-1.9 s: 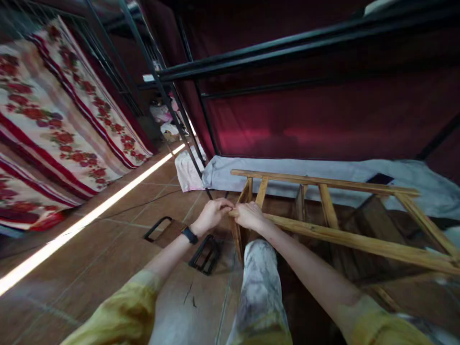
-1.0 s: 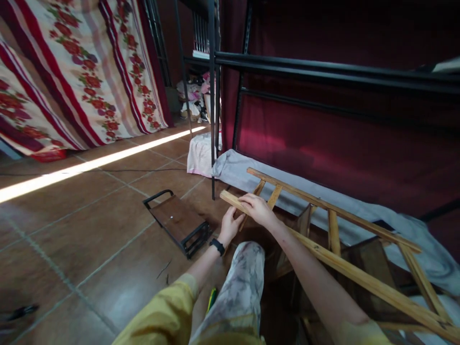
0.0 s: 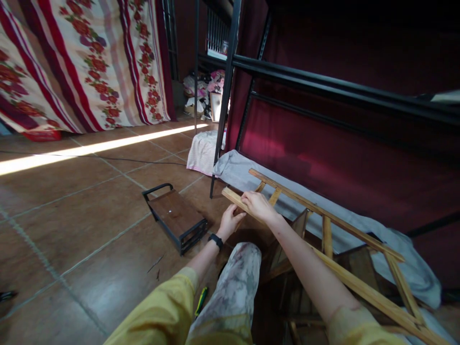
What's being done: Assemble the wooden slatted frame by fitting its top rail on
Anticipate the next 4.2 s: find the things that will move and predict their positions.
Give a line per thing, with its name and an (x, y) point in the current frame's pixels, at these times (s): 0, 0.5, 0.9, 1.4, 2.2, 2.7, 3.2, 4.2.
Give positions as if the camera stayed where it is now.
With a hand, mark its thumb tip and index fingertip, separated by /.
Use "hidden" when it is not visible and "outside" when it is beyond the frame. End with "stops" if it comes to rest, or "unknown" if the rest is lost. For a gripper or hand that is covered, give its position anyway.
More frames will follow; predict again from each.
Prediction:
right hand: (245, 199)/(242, 201) (241, 198)/(244, 198) (240, 198)/(247, 203) (242, 198)/(242, 199) (242, 200)/(244, 200) (245, 199)/(245, 200) (243, 197)/(243, 197) (253, 215)/(253, 206)

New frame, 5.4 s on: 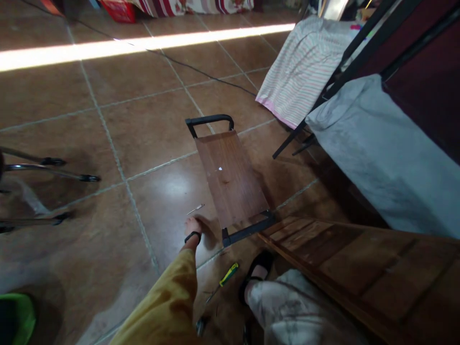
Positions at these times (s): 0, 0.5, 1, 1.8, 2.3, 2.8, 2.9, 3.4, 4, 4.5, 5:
metal screw: hidden (198, 231) (258, 233) hidden hidden hidden hidden outside outside outside outside
left hand: (200, 220)/(198, 221) (200, 236)/(198, 241) unknown

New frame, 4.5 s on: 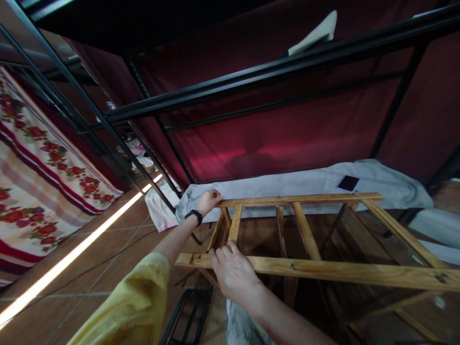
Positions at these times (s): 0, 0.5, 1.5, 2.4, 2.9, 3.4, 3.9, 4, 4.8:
wooden slatted shelf frame: (302, 264) (301, 264) (300, 264) (299, 265) (301, 264) (291, 259) (288, 255) stops
right hand: (217, 269)/(210, 251) (216, 270)/(210, 250) (217, 271)/(210, 250) (217, 270)/(211, 251) (218, 267)/(211, 252) (224, 219)/(223, 210) (224, 206)/(225, 204) stops

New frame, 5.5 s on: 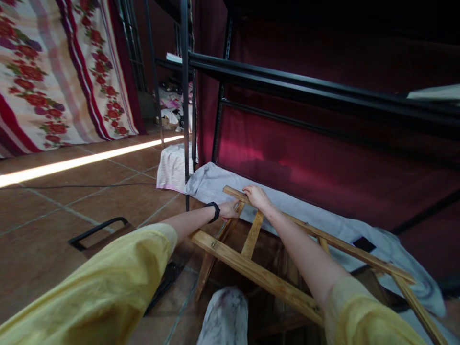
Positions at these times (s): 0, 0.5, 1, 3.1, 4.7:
wooden slatted shelf frame: (298, 283) (303, 282) (293, 275) (298, 284) (307, 298)
left hand: (237, 218)/(241, 205) (238, 218)/(241, 205) (234, 216)/(239, 204) (242, 212)/(238, 210) (184, 223)/(185, 229)
right hand: (245, 191)/(242, 191) (245, 192)/(247, 194) (243, 190)/(243, 191) (244, 193)/(248, 194) outside

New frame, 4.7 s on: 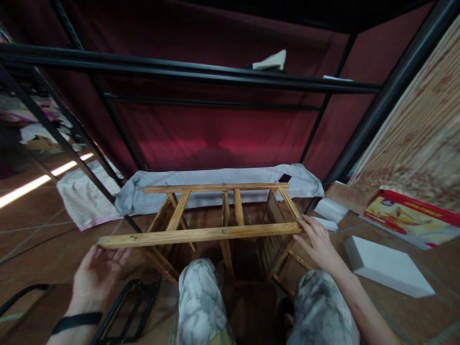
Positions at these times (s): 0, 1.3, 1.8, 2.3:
left hand: (101, 244)/(108, 249) (160, 259)/(153, 256) (167, 266)/(164, 265) (168, 257)/(166, 253)

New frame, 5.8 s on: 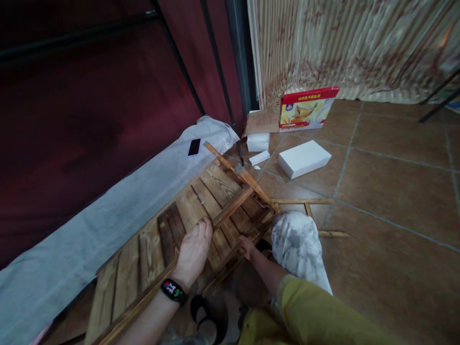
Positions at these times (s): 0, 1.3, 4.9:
left hand: (204, 235)/(209, 220) (202, 226)/(213, 210) unknown

